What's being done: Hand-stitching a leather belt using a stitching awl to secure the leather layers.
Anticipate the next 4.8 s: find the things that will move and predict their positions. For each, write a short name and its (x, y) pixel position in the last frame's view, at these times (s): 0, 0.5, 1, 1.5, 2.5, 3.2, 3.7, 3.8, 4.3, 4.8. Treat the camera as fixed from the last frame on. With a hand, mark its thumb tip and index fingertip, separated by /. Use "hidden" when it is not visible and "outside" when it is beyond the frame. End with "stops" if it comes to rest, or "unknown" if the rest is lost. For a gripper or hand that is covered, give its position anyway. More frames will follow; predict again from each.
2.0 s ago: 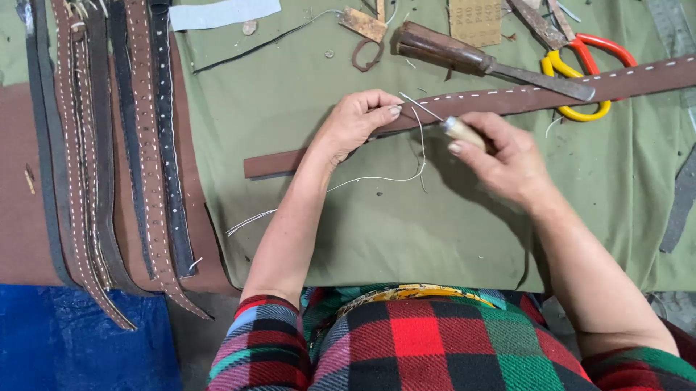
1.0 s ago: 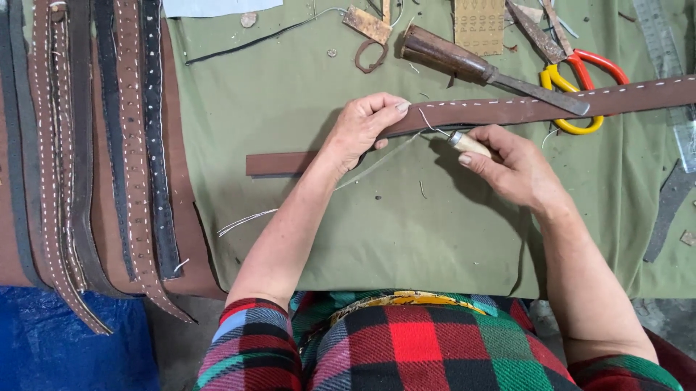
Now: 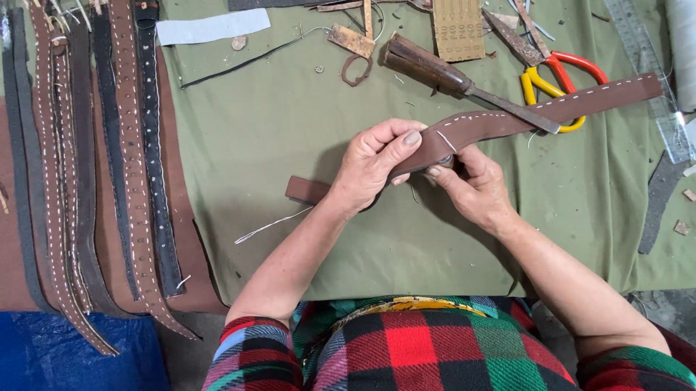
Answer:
brown leather belt strip: (457, 130) (489, 156) (500, 149) (500, 150) (504, 158) (498, 149) (512, 142) (508, 144) (479, 136) (481, 131)
stitching awl with wooden handle: (447, 163) (494, 170) (496, 123) (491, 124) (491, 133) (485, 130) (502, 121) (500, 126) (492, 117) (469, 123)
white stitching thread: (285, 219) (304, 222) (296, 223) (293, 225) (308, 211) (308, 191) (290, 215) (289, 217) (284, 228) (279, 221)
left hand: (417, 134)/(426, 127) (447, 157)/(456, 147) (440, 163)/(449, 164) (445, 163)/(456, 160) (447, 174)/(449, 169) (453, 174)/(455, 165) (451, 160)/(452, 156) (457, 163)/(452, 159) (470, 169)/(466, 172) (451, 163)/(447, 169)
right hand: (431, 171)/(436, 158) (512, 172)/(461, 121) (482, 136)/(455, 137) (482, 136)/(450, 137) (468, 132)/(447, 131) (461, 120)/(442, 123) (479, 123)/(457, 123) (480, 128)/(458, 128) (496, 129)/(439, 122) (456, 128)/(437, 139)

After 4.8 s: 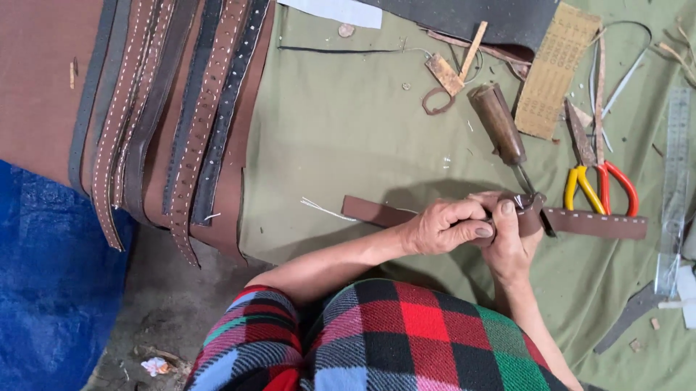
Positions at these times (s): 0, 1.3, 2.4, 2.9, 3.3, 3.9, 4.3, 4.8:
brown leather belt strip: (526, 215) (472, 171) (446, 167) (443, 167) (444, 167) (444, 171) stops
stitching awl with wooden handle: (519, 202) (460, 202) (443, 191) (441, 193) (440, 198) (442, 202) (439, 202) (437, 207)
white stitching thread: (329, 212) (423, 222) (413, 207) (410, 209) (405, 206) (405, 209) (404, 212) (401, 216)
left hand: (492, 230)/(485, 231) (459, 160)/(462, 162) (433, 145)/(436, 155) (434, 144)/(434, 155) (436, 143)/(434, 156) (436, 147)/(435, 158) stops
right hand: (507, 202)/(486, 201) (462, 208)/(443, 202) (431, 199)/(426, 206) (432, 205)/(423, 207) (432, 208)/(422, 205) (433, 215)/(427, 215) (431, 215)/(424, 208) (435, 212)/(421, 208)

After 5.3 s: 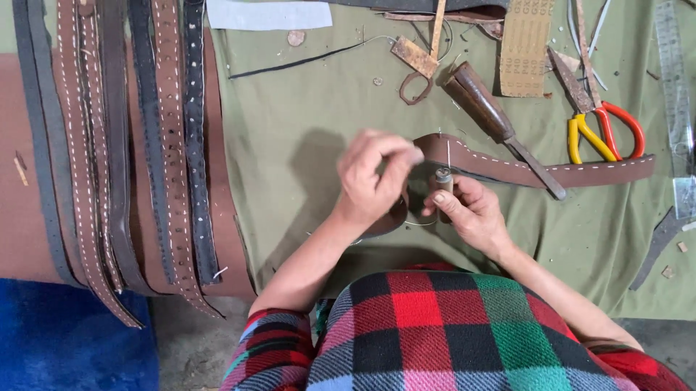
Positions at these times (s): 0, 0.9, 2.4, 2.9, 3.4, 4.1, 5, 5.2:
brown leather belt strip: (444, 150) (464, 169) (453, 156) (451, 163) (472, 157) (469, 161) (477, 153) (471, 148)
stitching awl with wooden handle: (443, 181) (449, 194) (456, 181) (454, 188) (454, 188) (454, 195) (452, 187) (456, 181)
white stitching thread: (419, 224) (451, 223) (344, 165) (332, 137) (348, 136) stops
left hand: (419, 149)/(413, 145) (444, 186)/(443, 188) (253, 184)/(248, 179) (428, 152)/(433, 138) (441, 147)/(444, 143) (437, 132)/(439, 128) (443, 139)/(445, 138) (428, 145)/(434, 139)
right hand: (433, 197)/(429, 192) (441, 200)/(449, 197) (452, 186)/(448, 186) (449, 191)/(447, 183) (449, 194)/(446, 184) (446, 196)/(444, 178) (448, 198)/(446, 192) (455, 191)/(449, 194)

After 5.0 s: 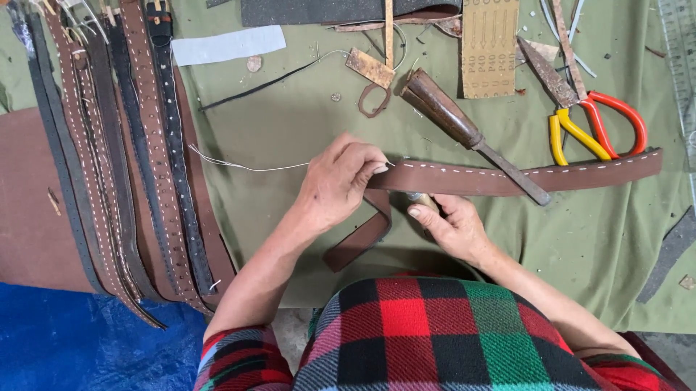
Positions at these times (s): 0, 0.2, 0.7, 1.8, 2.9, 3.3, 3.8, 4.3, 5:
brown leather belt strip: (416, 176) (414, 169) (412, 163) (412, 158) (404, 155) (401, 151) (401, 142) (393, 151) (398, 151)
white stitching thread: (277, 168) (279, 168) (278, 170) (290, 176) (293, 178) (292, 177) (285, 184) (285, 190) (270, 194)
left hand: (380, 164)/(382, 162) (370, 168)/(375, 162) (363, 165)/(378, 158) (366, 155)/(371, 136) (379, 156)/(379, 158) (378, 154)/(374, 159) (382, 144)/(375, 149) (379, 150)/(367, 167) (382, 159)/(363, 129)
right hand: (417, 212)/(414, 205) (414, 209)/(409, 211) (411, 203)/(407, 213) (418, 201)/(413, 208) (413, 210)/(419, 199) (417, 201)/(412, 210) (418, 184)/(399, 196) (419, 203)/(407, 197) (437, 190)/(413, 198)

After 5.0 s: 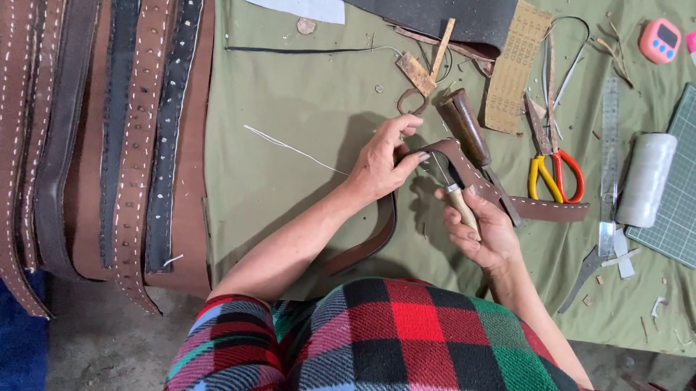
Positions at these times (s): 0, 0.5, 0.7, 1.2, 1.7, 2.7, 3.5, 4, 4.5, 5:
brown leather belt strip: (444, 148) (427, 144) (425, 144) (426, 149) (426, 151) (414, 125) stops
stitching awl with wooden handle: (458, 201) (434, 196) (437, 204) (443, 203) (432, 206) (463, 207) (425, 161) (444, 159) (466, 161) (455, 181)
white stitching thread: (310, 157) (307, 155) (309, 155) (306, 154) (307, 155) (297, 150) (402, 146) (404, 155) stops
left hand: (422, 153)/(418, 120) (421, 147)/(428, 132) (422, 146)/(428, 140) (420, 151)/(422, 156) (421, 153)/(421, 158) (406, 130)/(403, 140) (405, 130)/(403, 135) (406, 132)/(405, 137) (407, 129)/(404, 138) (402, 128)/(402, 136)
right hand: (468, 189)/(440, 194) (430, 209)/(435, 187) (443, 210)/(435, 197) (430, 211)/(440, 190) (434, 207)/(428, 209) (438, 203)/(451, 198) (407, 157)/(418, 155) (412, 166)/(426, 160) (427, 180)/(445, 170) (424, 188)/(433, 184)

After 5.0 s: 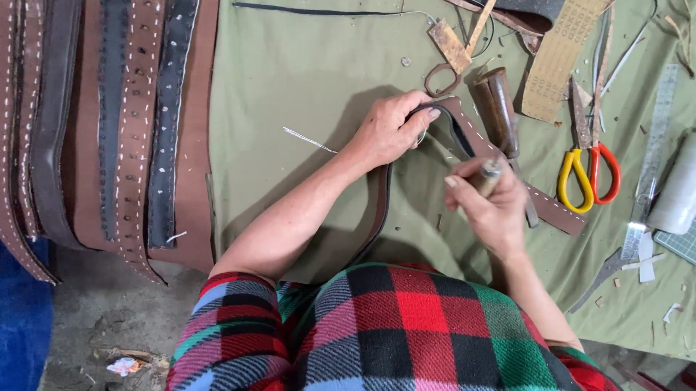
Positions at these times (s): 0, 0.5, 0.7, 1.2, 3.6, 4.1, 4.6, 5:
brown leather belt strip: (448, 105) (447, 105) (447, 102) (446, 105) (440, 107) (443, 140) (448, 135) (444, 126)
stitching awl with wooden handle: (487, 177) (445, 152) (447, 139) (485, 175) hidden (494, 145) (551, 141) (459, 183)
white stitching thread: (442, 150) (422, 135) (421, 134) (438, 153) (473, 176) (551, 122) stops
left hand: (433, 112)/(432, 121) (432, 110)/(433, 111) (430, 108)/(435, 107) (429, 108)/(436, 105) (421, 116)/(435, 99) (437, 158)/(460, 127) (437, 146)/(446, 129) (435, 144)/(442, 119)
right hand: (451, 182)/(461, 179) (412, 150)/(427, 154) (414, 138)/(429, 142) (445, 186)/(456, 177) (599, 222)/(645, 173) (467, 156)/(467, 127) (513, 135)/(543, 113) (455, 189)/(457, 158)

